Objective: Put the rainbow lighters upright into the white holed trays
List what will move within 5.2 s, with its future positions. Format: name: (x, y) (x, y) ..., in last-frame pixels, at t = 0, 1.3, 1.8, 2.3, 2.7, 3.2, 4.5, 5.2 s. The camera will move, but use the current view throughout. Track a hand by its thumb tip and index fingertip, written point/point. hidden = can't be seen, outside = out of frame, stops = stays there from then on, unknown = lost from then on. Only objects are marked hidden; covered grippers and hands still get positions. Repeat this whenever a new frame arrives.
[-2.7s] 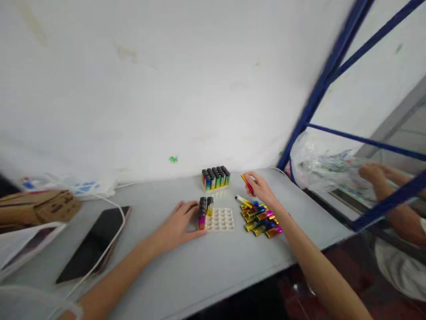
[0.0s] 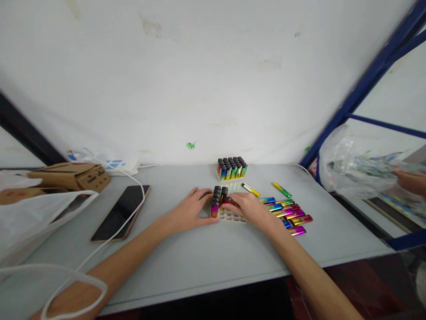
silver and gold lighter: (250, 189) (251, 179) (245, 184) (230, 206) (225, 205) (222, 205) (222, 205) hidden
green and gold lighter: (282, 189) (282, 189) (282, 189) (282, 189) (282, 189) (281, 189) (243, 187) (227, 207)
right hand: (218, 205)/(231, 210) (243, 176)/(246, 185) (236, 184)/(245, 195) (226, 203)/(236, 211) (218, 210)/(226, 210) (278, 185)/(280, 184) (234, 182)/(240, 193) (221, 204)/(236, 213)

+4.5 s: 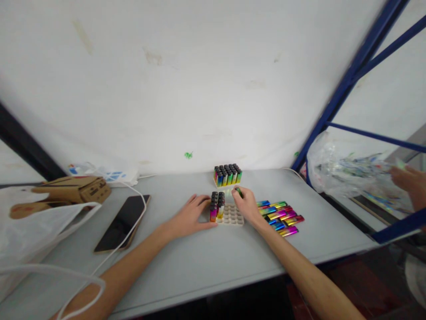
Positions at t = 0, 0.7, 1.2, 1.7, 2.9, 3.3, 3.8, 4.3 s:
green and gold lighter: (239, 192) (225, 212) (221, 213) stops
blue and gold lighter: (262, 204) (262, 204) (262, 204) (261, 204) (238, 187) (238, 188) (237, 188) (230, 197)
right hand: (230, 188)/(236, 198) (219, 209)/(233, 218) (214, 218)/(226, 219) (260, 202)/(258, 202) (237, 176)/(234, 184) (230, 181)/(238, 196) (229, 186)/(233, 195) (224, 195)/(232, 202)

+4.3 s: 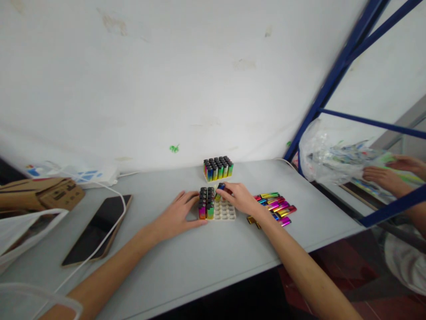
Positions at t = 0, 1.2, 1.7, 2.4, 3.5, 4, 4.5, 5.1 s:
red and gold lighter: (258, 197) (243, 182) (234, 178) (235, 183) (218, 197) stops
green and gold lighter: (270, 195) (270, 195) (270, 195) (270, 195) hidden (267, 194) (257, 176) (232, 186)
right hand: (214, 190)/(223, 197) (247, 181)/(247, 178) (233, 167)/(232, 175) (225, 181)/(232, 191) (244, 189)/(243, 192) (262, 194)/(261, 191) (253, 174)/(254, 175) (229, 173)/(231, 193)

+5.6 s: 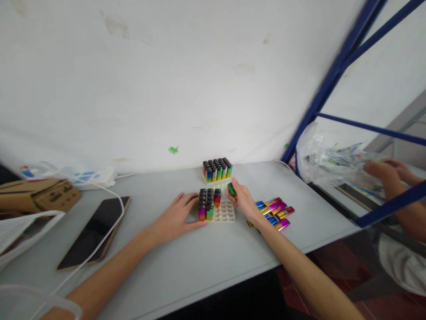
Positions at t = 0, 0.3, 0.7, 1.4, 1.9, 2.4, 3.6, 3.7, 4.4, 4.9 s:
green and gold lighter: (232, 190) (227, 192) (219, 203) stops
blue and gold lighter: (254, 206) (254, 206) (254, 206) (254, 206) (251, 205) (263, 179) (241, 198) (239, 200) (222, 208) (218, 211)
right hand: (230, 177)/(229, 198) (224, 191)/(226, 195) (216, 201)/(225, 206) (244, 202)/(247, 199) (251, 205)/(253, 204) (269, 170)/(266, 173) unknown

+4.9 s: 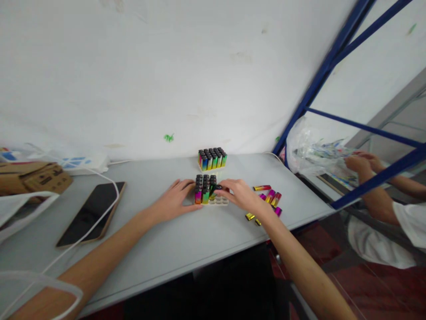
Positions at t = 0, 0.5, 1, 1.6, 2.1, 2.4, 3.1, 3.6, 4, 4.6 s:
blue and gold lighter: (252, 197) (252, 197) (242, 191) (235, 184) (245, 166) (240, 168) (236, 175) (218, 196) (214, 194) (211, 195)
right hand: (211, 192)/(222, 198) (245, 185)/(244, 191) (243, 196)/(241, 186) (237, 187)/(240, 184) (247, 165)/(245, 165) (236, 163)/(235, 172) (230, 173)/(230, 185) (211, 200)/(219, 204) (208, 201)/(218, 200) (211, 204)/(218, 209)

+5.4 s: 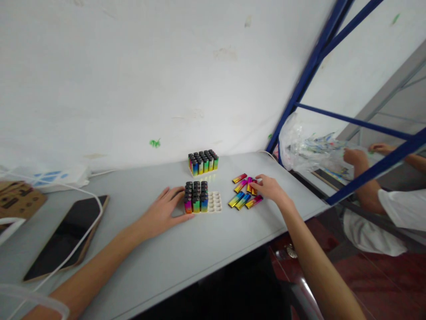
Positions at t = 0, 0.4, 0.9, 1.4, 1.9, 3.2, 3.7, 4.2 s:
magenta and gold lighter: (250, 185) (250, 185) (247, 178) (242, 179) hidden (207, 188) stops
magenta and gold lighter: (254, 202) (254, 202) (254, 202) (254, 202) (254, 202) (254, 202) (256, 196) (258, 192)
right hand: (252, 183)/(254, 181) (253, 180)/(253, 179) (244, 178)/(247, 183) (239, 177)/(237, 174) unknown

